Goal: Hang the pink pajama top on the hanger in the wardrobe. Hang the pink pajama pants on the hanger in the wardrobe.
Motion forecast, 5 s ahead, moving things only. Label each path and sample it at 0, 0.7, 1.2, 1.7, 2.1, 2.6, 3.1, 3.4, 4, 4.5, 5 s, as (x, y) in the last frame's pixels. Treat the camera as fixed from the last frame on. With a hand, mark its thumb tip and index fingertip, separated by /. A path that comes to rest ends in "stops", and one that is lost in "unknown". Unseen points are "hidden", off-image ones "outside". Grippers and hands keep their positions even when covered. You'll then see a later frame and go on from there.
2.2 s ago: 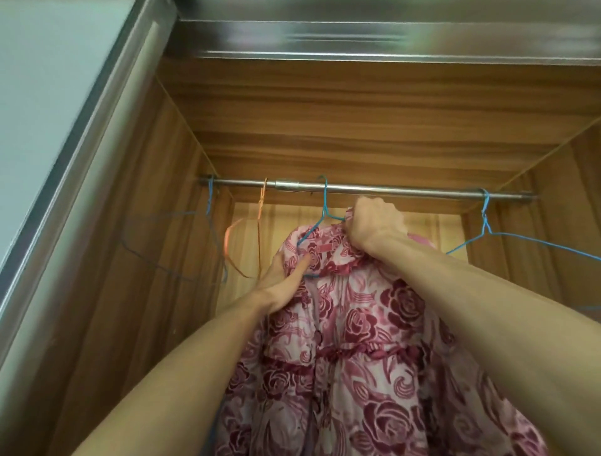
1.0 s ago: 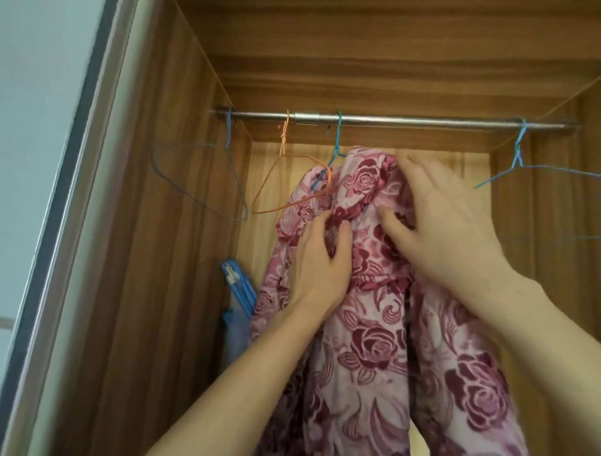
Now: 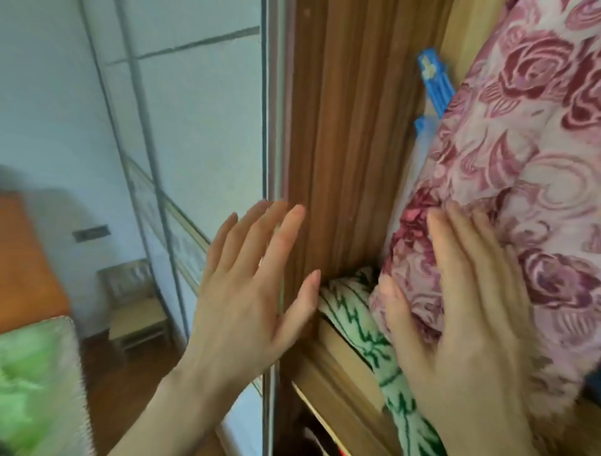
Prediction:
left hand: (311, 268)/(294, 212) outside outside outside outside outside outside outside outside outside unknown
right hand: (392, 269)/(442, 228) (35, 356)/(55, 302) outside outside outside outside outside outside outside outside outside

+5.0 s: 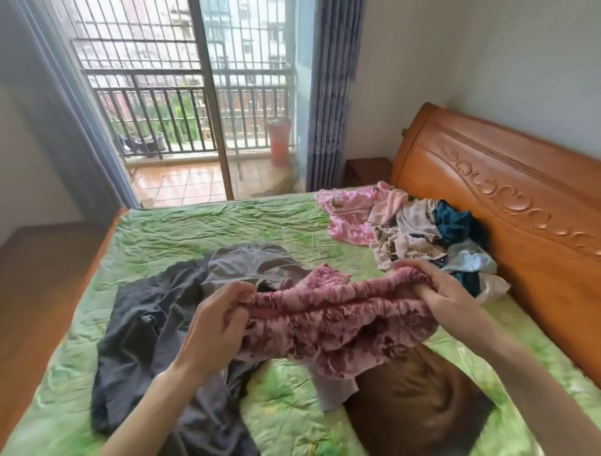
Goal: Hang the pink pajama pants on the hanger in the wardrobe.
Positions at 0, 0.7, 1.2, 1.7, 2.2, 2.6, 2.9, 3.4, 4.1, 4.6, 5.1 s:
pink floral pajama pants: (333, 320) (296, 302) (280, 238) (253, 273) (207, 324) (251, 435) outside hidden hidden hidden hidden
left hand: (244, 308)/(257, 296) (210, 238)/(189, 201) (130, 43)/outside (56, 144)/(40, 119) outside outside/(16, 190) unknown
right hand: (409, 282)/(390, 267) (383, 211)/(365, 204) (370, 102)/(376, 88) (315, 102)/(336, 139) (199, 163)/(228, 165) unknown

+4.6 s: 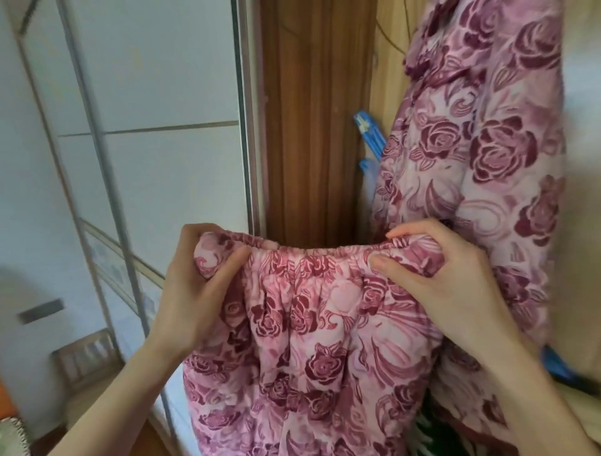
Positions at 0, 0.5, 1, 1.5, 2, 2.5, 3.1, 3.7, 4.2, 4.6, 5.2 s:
pink floral pajama pants: (310, 353) (414, 310) (531, 309) outside outside outside outside (582, 283) (560, 287) (549, 279) (551, 285)
left hand: (245, 246)/(225, 237) (342, 188)/(324, 170) (467, 153)/(436, 149) outside outside outside outside (582, 83)/(580, 82) (571, 118)/(558, 111) (571, 132)/(557, 119) (584, 126)/(570, 116)
right hand: (375, 263)/(388, 239) (575, 225)/outside outside outside unknown

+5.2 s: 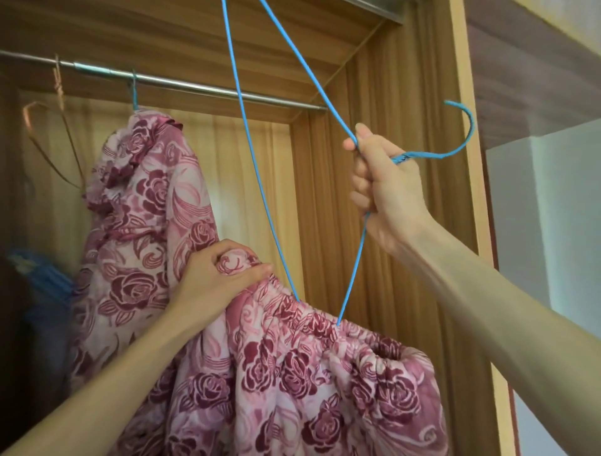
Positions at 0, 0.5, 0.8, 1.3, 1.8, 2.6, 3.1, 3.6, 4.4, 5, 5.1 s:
pink floral pajama pants: (296, 381) (304, 386) (316, 399) (358, 416) outside (352, 437) (365, 442) (386, 449) (514, 394) (422, 295) (413, 285)
blue wire hanger: (324, 179) (330, 263) (360, 295) (432, 327) (392, 317) (319, 291) (323, 293) (348, 288) (434, 219) (371, 144) (364, 137)
left hand: (271, 269)/(258, 261) (257, 261)/(243, 262) (256, 262)/(247, 261) (265, 266)/(254, 261) (342, 340)/(311, 350) (264, 317)/(245, 333) (268, 345)/(267, 341) (305, 313)/(307, 339) (391, 236)/(378, 241) (343, 167)/(329, 192) (338, 158)/(322, 183)
right hand: (356, 133)/(347, 150) (347, 245)/(344, 264) (373, 281)/(376, 302) (384, 340)/(408, 362) (346, 305)/(364, 330) (403, 348)/(431, 340) (419, 316)/(451, 322) (411, 366)/(413, 358) (554, 252)/(544, 227) (420, 178)/(459, 164) (398, 159)/(438, 158)

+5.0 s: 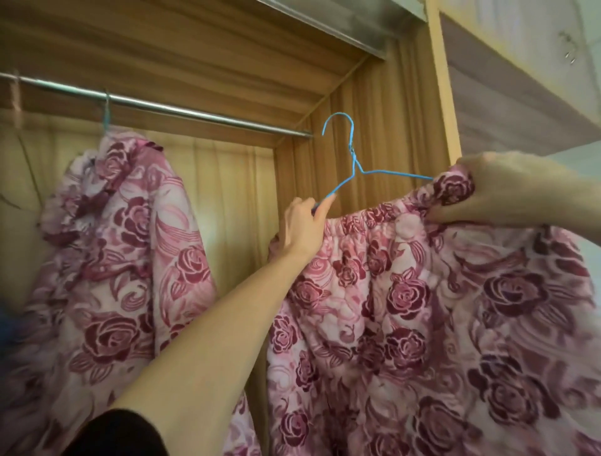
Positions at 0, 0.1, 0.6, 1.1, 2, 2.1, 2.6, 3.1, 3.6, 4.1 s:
pink floral pajama pants: (413, 334) (403, 323) (347, 283) (338, 255) (319, 258) (321, 262) (319, 277) (327, 354) stops
blue wire hanger: (359, 177) (351, 169) (306, 168) (303, 133) (295, 165) (296, 167) (295, 168) (295, 168) hidden hidden
left hand: (329, 197)/(314, 223) (323, 188)/(307, 213) (295, 186)/(289, 185) (319, 153)/(304, 140) (298, 178)/(285, 164) (302, 181)/(290, 167) (299, 197)/(296, 187) (289, 328)/(279, 305) outside/(329, 429) outside/(375, 442)
right hand: (412, 215)/(449, 200) (389, 195)/(427, 192) (348, 166)/(351, 164) (341, 134)/(344, 129) (323, 169)/(324, 164) (323, 172)/(324, 166) (310, 192)/(319, 173) (334, 323)/(338, 283) outside/(428, 420) outside/(475, 450)

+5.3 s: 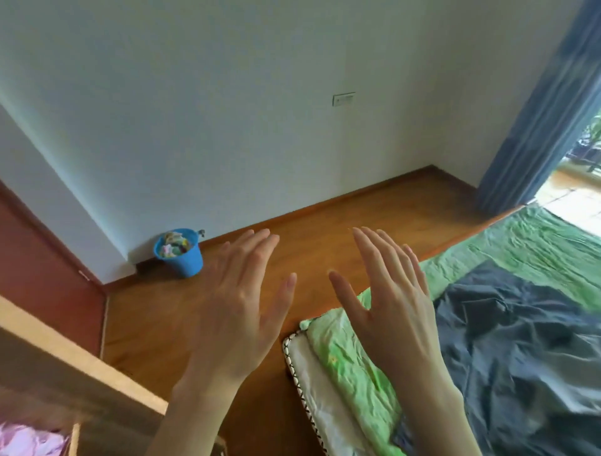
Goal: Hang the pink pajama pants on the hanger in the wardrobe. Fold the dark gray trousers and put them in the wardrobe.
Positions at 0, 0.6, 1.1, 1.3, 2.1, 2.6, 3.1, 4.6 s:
dark gray trousers: (502, 353) (502, 353) (502, 353) (502, 353) (502, 353) (502, 353) (499, 313) (506, 326)
left hand: (288, 273)/(274, 237) (531, 314)/(515, 280) (572, 311)/(563, 287) (556, 288)/(548, 271) (486, 311)/(486, 300) (452, 314)/(446, 302) (448, 320)/(449, 317) (463, 330)/(460, 328)
right hand: (335, 271)/(358, 232) outside outside outside (552, 336)/(573, 342) (519, 353)/(533, 359) (518, 357)/(522, 362) (542, 364)/(552, 367)

